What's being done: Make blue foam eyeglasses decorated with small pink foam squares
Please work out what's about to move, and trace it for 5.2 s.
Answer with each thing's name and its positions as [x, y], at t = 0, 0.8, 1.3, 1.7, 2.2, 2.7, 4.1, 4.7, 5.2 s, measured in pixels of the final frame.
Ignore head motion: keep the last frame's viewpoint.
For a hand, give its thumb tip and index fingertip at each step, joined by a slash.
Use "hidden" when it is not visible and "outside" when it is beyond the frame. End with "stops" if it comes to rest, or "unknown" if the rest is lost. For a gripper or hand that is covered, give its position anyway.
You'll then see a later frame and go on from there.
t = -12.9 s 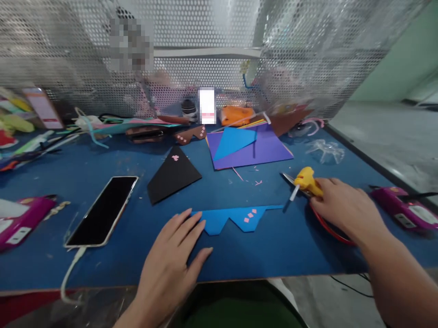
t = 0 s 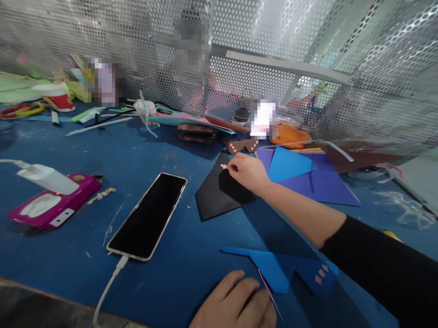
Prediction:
small pink foam square: [227, 167] [290, 270] [268, 261] [262, 257] stops
left hand: [276, 308]/[276, 304] outside/[295, 310] [270, 300]/[270, 270] [257, 295]/[262, 269] [259, 296]/[262, 266] [261, 294]/[262, 264] [257, 292]/[260, 265] [262, 288]/[262, 265] [261, 300]/[267, 272]
right hand: [226, 168]/[229, 164] [308, 277]/[303, 281] [286, 272]/[275, 268] [285, 284]/[260, 269] [283, 277]/[258, 264] [278, 273]/[260, 260] [274, 270]/[263, 256] [279, 273]/[267, 259] [394, 317]/[380, 290]

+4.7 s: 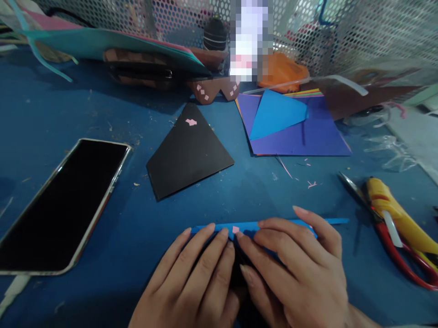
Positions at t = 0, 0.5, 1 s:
left hand: [232, 276]/[235, 244] [232, 284]/[240, 254] [234, 298]/[241, 272]
right hand: [253, 262]/[240, 240] [397, 299]/[394, 277] outside

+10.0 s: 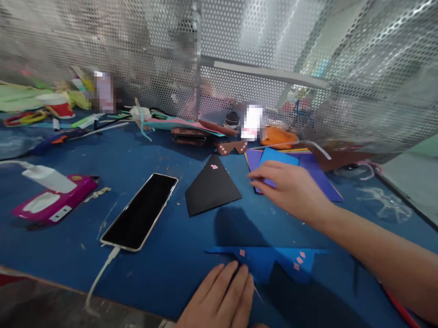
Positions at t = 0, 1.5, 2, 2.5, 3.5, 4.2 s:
small pink foam square: hidden [225, 164] [268, 259] [280, 297] [275, 288] [272, 287]
right hand: [254, 179]/[248, 180] [227, 164]/[227, 168] [274, 253]/[276, 266] [288, 288]/[284, 302] [282, 290]/[283, 305] [279, 289]/[273, 290]

